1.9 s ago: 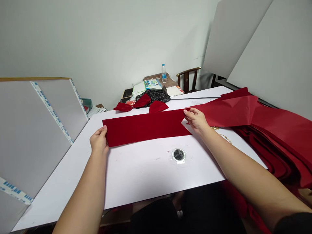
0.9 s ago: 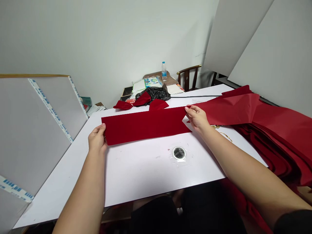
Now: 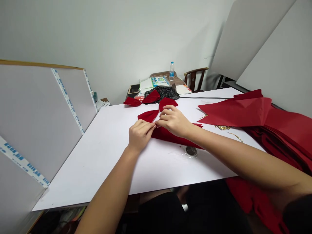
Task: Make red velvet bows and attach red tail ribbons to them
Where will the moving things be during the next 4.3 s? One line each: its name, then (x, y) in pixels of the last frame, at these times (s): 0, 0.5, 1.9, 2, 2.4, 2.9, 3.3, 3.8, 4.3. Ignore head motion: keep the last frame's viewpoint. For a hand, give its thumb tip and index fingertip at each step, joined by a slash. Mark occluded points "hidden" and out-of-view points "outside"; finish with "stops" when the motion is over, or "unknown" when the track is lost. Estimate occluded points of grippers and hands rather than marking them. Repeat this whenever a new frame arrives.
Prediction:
red velvet tail ribbon with notched ends: (168, 136) (178, 128) (244, 142) (238, 145) (220, 146) (165, 142) (169, 138) (172, 132) (171, 131)
left hand: (155, 125)/(156, 127) (161, 124)/(148, 131) (216, 92)/(200, 104) (201, 103)/(187, 112) (129, 138)/(128, 130) (132, 137)/(127, 137) (164, 149)/(164, 146) (166, 147)/(164, 141) (162, 142)/(161, 141)
right hand: (157, 121)/(158, 124) (187, 107)/(179, 113) outside/(258, 103) (309, 118)/(258, 117) (276, 112)/(288, 115) (190, 126)/(193, 125) (178, 144)/(175, 139) (181, 141)/(180, 138) (182, 138)/(180, 137)

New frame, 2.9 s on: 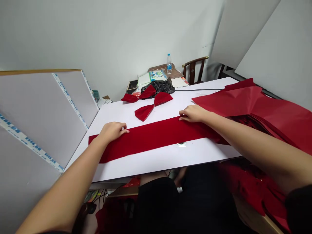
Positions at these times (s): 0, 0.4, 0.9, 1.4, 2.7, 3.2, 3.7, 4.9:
red velvet tail ribbon with notched ends: (158, 134) (161, 130) (165, 125) (164, 124) (163, 125) (164, 125) stops
left hand: (128, 130)/(125, 131) (156, 140)/(157, 137) (158, 138)/(157, 133) (155, 134)/(155, 133) (154, 133)/(153, 135) (154, 134)/(152, 136) (154, 134)/(154, 133) (154, 133)/(154, 135)
right hand: (181, 118)/(184, 117) (169, 135)/(167, 131) (173, 132)/(172, 130) (173, 130)/(173, 129) (174, 129)/(176, 131) (175, 129)/(180, 131) (175, 129)/(175, 128) (176, 129)/(178, 130)

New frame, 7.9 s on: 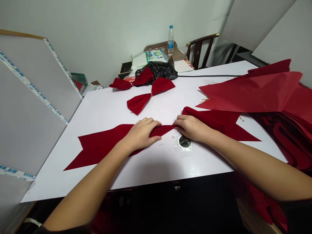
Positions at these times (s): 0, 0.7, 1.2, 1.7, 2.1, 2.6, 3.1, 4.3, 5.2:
red velvet bow: (151, 95) (151, 95) (151, 95) (151, 95) (151, 95) (152, 90) (143, 58) (154, 102) (171, 121)
left hand: (159, 135)/(160, 126) (166, 128)/(166, 130) (167, 130)/(167, 129) (165, 128)/(165, 131) (165, 128)/(166, 132) (152, 96)/(152, 94) (146, 68)/(143, 66) (154, 106)/(152, 102) (166, 124)/(169, 124)
right hand: (175, 126)/(174, 128) (174, 129)/(171, 126) (170, 129)/(169, 128) (170, 128)/(170, 130) (172, 126)/(169, 126) (172, 125)/(170, 129) (172, 126)/(168, 128) (170, 131)/(168, 133) (171, 125)/(172, 127)

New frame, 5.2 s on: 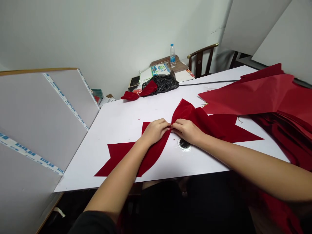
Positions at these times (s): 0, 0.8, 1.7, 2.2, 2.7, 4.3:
red velvet tail ribbon with notched ends: (171, 130) (170, 131) (168, 125) (174, 71) (167, 24) (168, 70)
red velvet bow: (172, 125) (169, 127) (168, 117) (182, 11) outside outside
left hand: (168, 127)/(171, 128) (166, 130)/(170, 130) (161, 128)/(162, 124) (150, 116)/(146, 109) (146, 114)/(145, 114) (154, 115)/(157, 116)
right hand: (171, 129)/(173, 130) (173, 129)/(172, 129) (176, 119)/(170, 118) (189, 14)/(183, 15) outside outside

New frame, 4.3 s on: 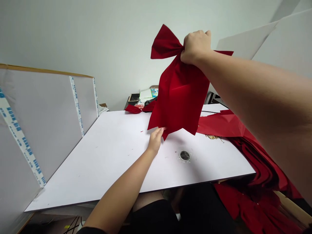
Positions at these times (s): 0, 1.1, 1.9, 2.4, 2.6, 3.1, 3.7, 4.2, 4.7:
red velvet tail ribbon with notched ends: (180, 98) (181, 89) (180, 100) (173, 105) (176, 104) (178, 105) (180, 107) (178, 107) (182, 107)
red velvet bow: (182, 49) (184, 50) (185, 45) (180, 54) (190, 54) (199, 56) (198, 55) (195, 57) (202, 58)
left hand: (164, 128)/(166, 129) (156, 129)/(153, 128) (163, 129)/(168, 128) (165, 128)/(161, 136) (165, 128)/(162, 134) (169, 132)/(161, 128) (169, 132)/(163, 126) (167, 131)/(167, 128) (169, 131)/(159, 127)
right hand: (186, 55)/(186, 51) (182, 52)/(184, 52) (182, 51)/(185, 49) (178, 62)/(181, 58) (191, 63)/(192, 58) (201, 62)/(201, 60) (200, 63)/(201, 60) (197, 63)/(198, 61) (204, 68)/(206, 62)

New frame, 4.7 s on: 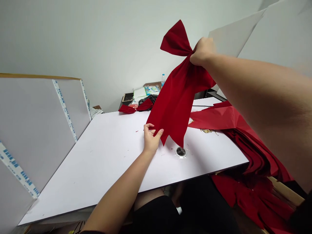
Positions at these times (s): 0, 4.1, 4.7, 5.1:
red velvet tail ribbon with notched ends: (175, 104) (191, 160) (212, 158) (214, 159)
red velvet bow: (192, 53) (179, 129) (191, 111) (192, 113)
gold twist tie: hidden hidden (177, 173) (176, 138)
right hand: (194, 63)/(196, 56) (183, 130)/(179, 130) (193, 116)/(187, 117) (190, 118)/(187, 118)

